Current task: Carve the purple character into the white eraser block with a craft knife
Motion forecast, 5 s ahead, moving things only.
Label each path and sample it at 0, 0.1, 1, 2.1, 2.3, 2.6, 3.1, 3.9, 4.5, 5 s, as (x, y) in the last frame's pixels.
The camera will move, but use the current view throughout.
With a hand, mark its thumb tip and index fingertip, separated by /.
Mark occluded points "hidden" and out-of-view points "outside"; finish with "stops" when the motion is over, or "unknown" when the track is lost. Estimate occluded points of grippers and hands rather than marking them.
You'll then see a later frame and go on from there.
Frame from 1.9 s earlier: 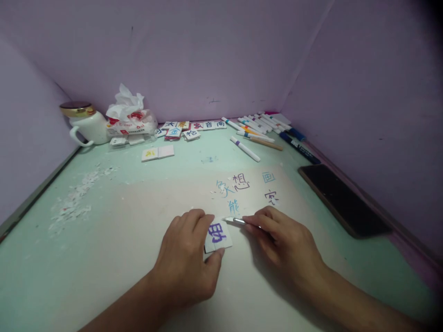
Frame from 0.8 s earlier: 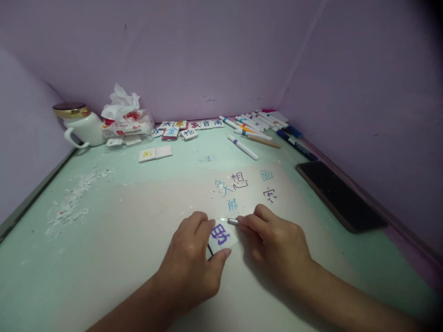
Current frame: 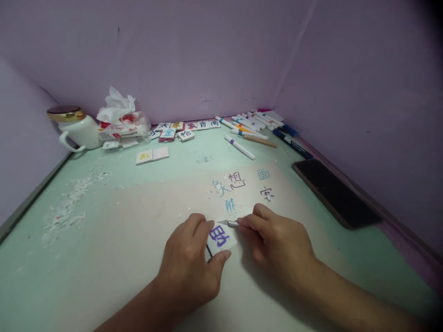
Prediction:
silver craft knife: (233, 224) (234, 224) (233, 224) (250, 204) (243, 217) (242, 219) (238, 227) (237, 218) (258, 211) (249, 214)
left hand: (221, 247)/(216, 229) (221, 247)/(216, 229) (216, 248)/(211, 231) (219, 253)/(217, 233) (218, 252)/(217, 226) (217, 252)/(216, 228) (216, 253)/(216, 227) (221, 253)/(218, 229) (219, 294)/(227, 282) unknown
right hand: (249, 226)/(239, 226) (249, 226)/(239, 226) (246, 227)/(237, 229) (259, 205)/(252, 206) (255, 218)/(246, 221) (254, 221)/(246, 224) (252, 228)/(245, 234) (255, 224)/(245, 226) (259, 214)/(254, 218) (253, 214)/(251, 218)

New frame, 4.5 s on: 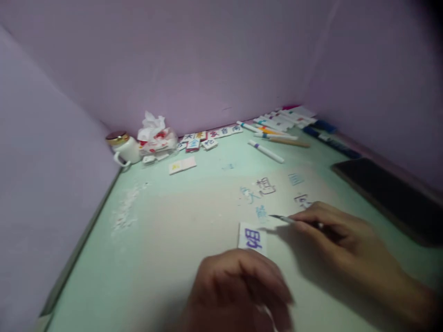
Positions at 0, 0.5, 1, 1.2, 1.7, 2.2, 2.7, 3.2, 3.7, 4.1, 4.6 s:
white eraser block with purple character: (253, 240) (253, 240) (253, 240) (253, 240) (244, 231) stops
silver craft knife: (291, 219) (281, 222) (288, 208) (298, 212) (313, 212) (305, 211) (315, 218) (306, 216) (300, 219) (299, 219) (293, 215)
right hand: (293, 222)/(287, 226) (286, 222)/(284, 226) (296, 214)/(295, 212) (300, 216)/(294, 219) (290, 217)/(278, 215) (278, 219)/(285, 226) (277, 224)/(278, 227) (271, 229)/(268, 232) (267, 231)/(264, 236) (265, 231)/(264, 238) (266, 227)/(269, 236)

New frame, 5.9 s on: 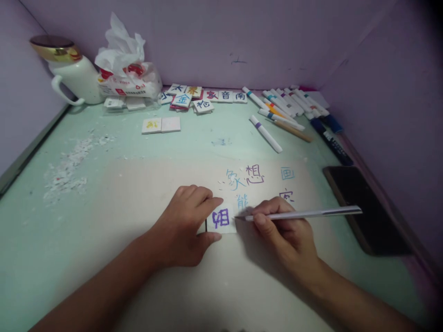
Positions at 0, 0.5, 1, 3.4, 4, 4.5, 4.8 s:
silver craft knife: (298, 214) (294, 222) (292, 233) (297, 246) (271, 193) (254, 214) (250, 216)
right hand: (256, 214)/(256, 223) (247, 218)/(246, 222) (246, 222)/(244, 226) (277, 236)/(255, 211) (280, 213)/(273, 219) (269, 217)/(258, 216) (258, 217)/(254, 217)

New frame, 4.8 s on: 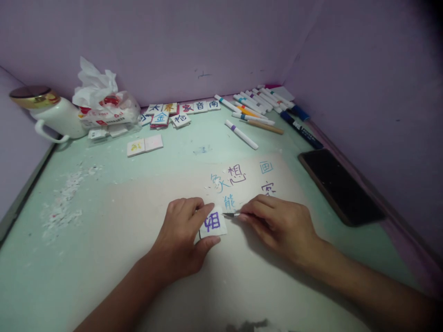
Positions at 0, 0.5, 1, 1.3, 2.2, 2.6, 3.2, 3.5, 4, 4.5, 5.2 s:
white eraser block with purple character: (212, 222) (212, 222) (212, 222) (212, 224) (217, 228) (217, 230) (218, 230) (218, 230) (220, 230) (221, 232) (221, 235)
silver craft knife: (237, 215) (234, 214) (232, 216) (233, 218) (237, 225) (234, 225) (235, 227) (236, 228) (237, 231) (240, 232) (241, 236)
left hand: (216, 234)/(213, 207) (215, 231)/(214, 208) (214, 231)/(214, 208) (213, 231)/(215, 209) (220, 233)/(217, 214) (221, 235)/(216, 216) (221, 236)/(220, 216) (221, 236)/(220, 215) (221, 238)/(223, 216) (224, 242)/(226, 217) (225, 243)/(222, 220)
right hand: (243, 214)/(242, 215) (238, 213)/(244, 218) (239, 214)/(244, 217) (241, 216)/(246, 219) (243, 220)/(247, 226) (242, 223)/(246, 228) (246, 226)/(250, 229) (246, 226)/(252, 230) (251, 229)/(254, 233) (250, 230)/(256, 234) (251, 235)/(257, 239)

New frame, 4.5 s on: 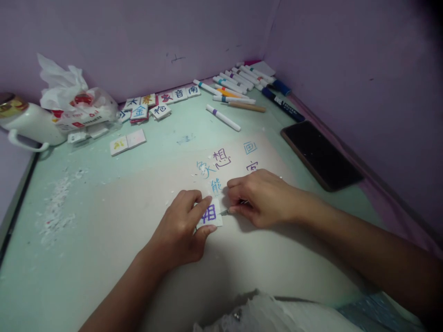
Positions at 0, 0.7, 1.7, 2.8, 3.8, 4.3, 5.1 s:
white eraser block with purple character: (208, 214) (209, 217) (210, 218) (220, 210) (209, 210) stops
silver craft knife: (226, 212) (228, 215) (231, 220) (237, 177) (226, 204) (224, 212) (221, 211)
left hand: (212, 223)/(212, 200) (214, 223)/(209, 204) (214, 225)/(211, 203) (203, 231)/(217, 219) (210, 224)/(203, 199) stops
right hand: (235, 208)/(241, 211) (237, 213)/(243, 216) (239, 216)/(248, 217) (239, 173)/(243, 182) (235, 202)/(232, 203) (231, 204)/(231, 208) (231, 205)/(231, 217)

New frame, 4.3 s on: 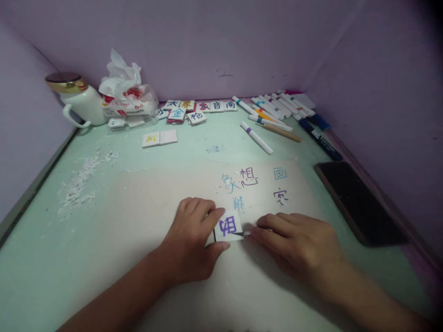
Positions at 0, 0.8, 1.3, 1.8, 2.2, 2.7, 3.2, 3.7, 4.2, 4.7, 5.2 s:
silver craft knife: (246, 234) (242, 232) (246, 231) (259, 215) (248, 226) (244, 227) (244, 227) (243, 229) (243, 232) stops
left hand: (225, 241)/(225, 214) (227, 240)/(228, 216) (227, 240)/(226, 216) (238, 250)/(218, 209) (222, 239)/(227, 215) (226, 240)/(226, 215) (227, 239)/(225, 215) (224, 238)/(226, 215) stops
right hand: (257, 229)/(253, 232) (256, 229)/(252, 241) (266, 229)/(260, 241) (269, 217)/(263, 220) (257, 227)/(252, 231) (251, 228)/(251, 234) (252, 230)/(258, 238) (254, 233)/(254, 236) (253, 235)/(254, 237) (255, 240)/(255, 239) (254, 239)/(258, 244)

